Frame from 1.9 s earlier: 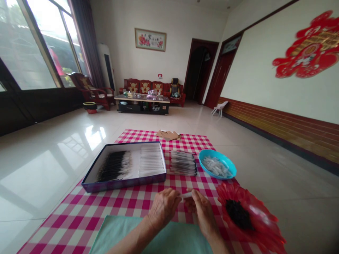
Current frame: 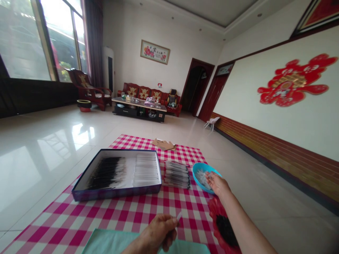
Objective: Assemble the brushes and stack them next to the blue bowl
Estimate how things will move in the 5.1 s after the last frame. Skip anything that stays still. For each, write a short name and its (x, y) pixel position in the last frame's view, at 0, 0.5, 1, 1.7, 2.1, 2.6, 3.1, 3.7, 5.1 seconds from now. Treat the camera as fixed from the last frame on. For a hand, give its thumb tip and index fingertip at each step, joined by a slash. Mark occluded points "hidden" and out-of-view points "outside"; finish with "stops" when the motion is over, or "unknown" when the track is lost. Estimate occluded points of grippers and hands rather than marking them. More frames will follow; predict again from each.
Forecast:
translucent pen barrel: hidden hidden hidden hidden (177, 187) (172, 198) (175, 207) (173, 213) (171, 212)
right hand: (211, 168)/(210, 168) (192, 191)/(191, 187) (181, 211)/(178, 206) (182, 196)/(176, 187) (179, 193)/(173, 186) (181, 203)/(175, 200) (185, 209)/(185, 202) (178, 209)/(176, 210) (177, 210)/(175, 210)

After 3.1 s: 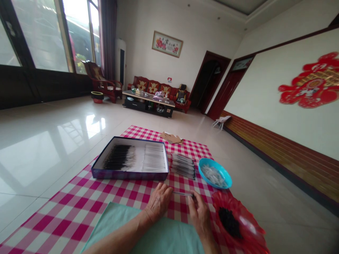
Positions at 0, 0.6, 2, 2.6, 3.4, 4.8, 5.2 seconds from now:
translucent pen barrel: (180, 193) (178, 198) (176, 197) (176, 197) (176, 197) (176, 198) (164, 201)
small black pen tip: hidden hidden hidden (181, 196) (181, 196) (182, 196) (196, 193)
left hand: (169, 193)/(173, 194) (175, 198)/(176, 198) (173, 198)/(172, 201) stops
right hand: (189, 196)/(190, 191) (183, 195)/(181, 197) (182, 196)/(180, 196) (182, 196)/(179, 195) (183, 198)/(180, 196) (182, 196)/(179, 195) (198, 196)/(195, 192)

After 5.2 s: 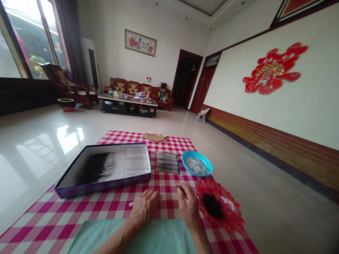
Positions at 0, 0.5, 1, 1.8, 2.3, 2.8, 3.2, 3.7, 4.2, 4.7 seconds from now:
translucent pen barrel: (148, 202) (148, 197) (149, 200) (142, 200) (130, 197) (70, 169) (79, 172) (156, 188) (161, 191) (167, 192)
thin black-tipped pen refill: hidden hidden hidden (169, 195) (161, 191) hidden hidden hidden hidden hidden
left hand: (158, 197)/(158, 201) (157, 198)/(160, 197) (161, 200)/(163, 197) (161, 199)/(161, 201) (152, 194)/(151, 197) (102, 167)/(102, 160) (108, 167)/(112, 168) (145, 176)/(143, 176) (151, 190)/(153, 189) (161, 193)/(162, 195)
right hand: (180, 189)/(177, 186) (195, 189)/(193, 184) (167, 195)/(165, 195) (177, 189)/(175, 189) (179, 188)/(175, 187) (175, 189)/(173, 187) (175, 190)/(171, 189) (173, 190)/(166, 192) (172, 191)/(170, 189) (172, 189)/(171, 189)

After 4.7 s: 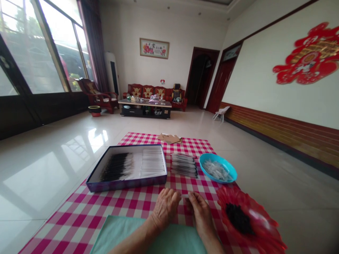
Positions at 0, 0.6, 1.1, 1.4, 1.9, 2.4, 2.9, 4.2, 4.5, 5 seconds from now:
translucent pen barrel: (184, 197) (183, 200) (183, 197) (184, 198) (186, 197) (187, 200) (197, 212) (178, 196) (166, 171) (159, 169)
left hand: (178, 198)/(179, 200) (182, 203)/(178, 209) (178, 197)/(178, 202) (179, 199)/(180, 205) (184, 201)/(181, 206) (186, 202)/(188, 203) (194, 213)/(188, 220) (179, 199)/(177, 204) (162, 175)/(163, 179) (156, 171)/(158, 170)
right hand: (190, 194)/(189, 194) (190, 196)/(189, 195) (190, 193)/(187, 193) (191, 194)/(189, 192) (195, 193)/(189, 190) (194, 193)/(190, 192) (205, 201)/(199, 196) unknown

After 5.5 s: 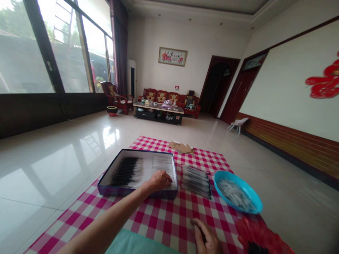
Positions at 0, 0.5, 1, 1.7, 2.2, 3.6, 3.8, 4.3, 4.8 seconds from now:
translucent pen barrel: hidden hidden hidden hidden (189, 207) (192, 216) (192, 219) (186, 218) (186, 214)
left hand: (169, 183)/(172, 182) (167, 179)/(170, 181) (174, 185)/(174, 188) (186, 226)/(182, 231) (185, 226)/(181, 230) (180, 216)/(185, 213) (186, 221)/(189, 221) (188, 219)/(190, 221) (187, 216)/(190, 217)
right hand: (196, 227)/(193, 221) (196, 227)/(193, 221) (197, 227)/(193, 220) (192, 209)/(193, 197) (195, 209)/(195, 204) (200, 217)/(196, 214) (198, 218)/(193, 219) (198, 216)/(196, 218) (198, 216)/(195, 212)

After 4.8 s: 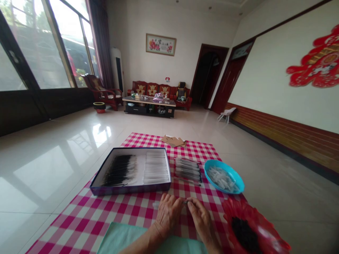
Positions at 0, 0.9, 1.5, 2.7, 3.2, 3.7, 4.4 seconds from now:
translucent pen barrel: (179, 202) (181, 204) (179, 204) (178, 204) (178, 203) (172, 203) (173, 205)
small black pen tip: (187, 201) (186, 204) (184, 205) (184, 204) (189, 204) (239, 211) hidden
right hand: (189, 203)/(187, 199) (189, 205)/(187, 201) (186, 207)/(185, 203) (186, 206)/(185, 198) (190, 204)/(188, 201) (241, 212)/(238, 209) (187, 206)/(182, 202)

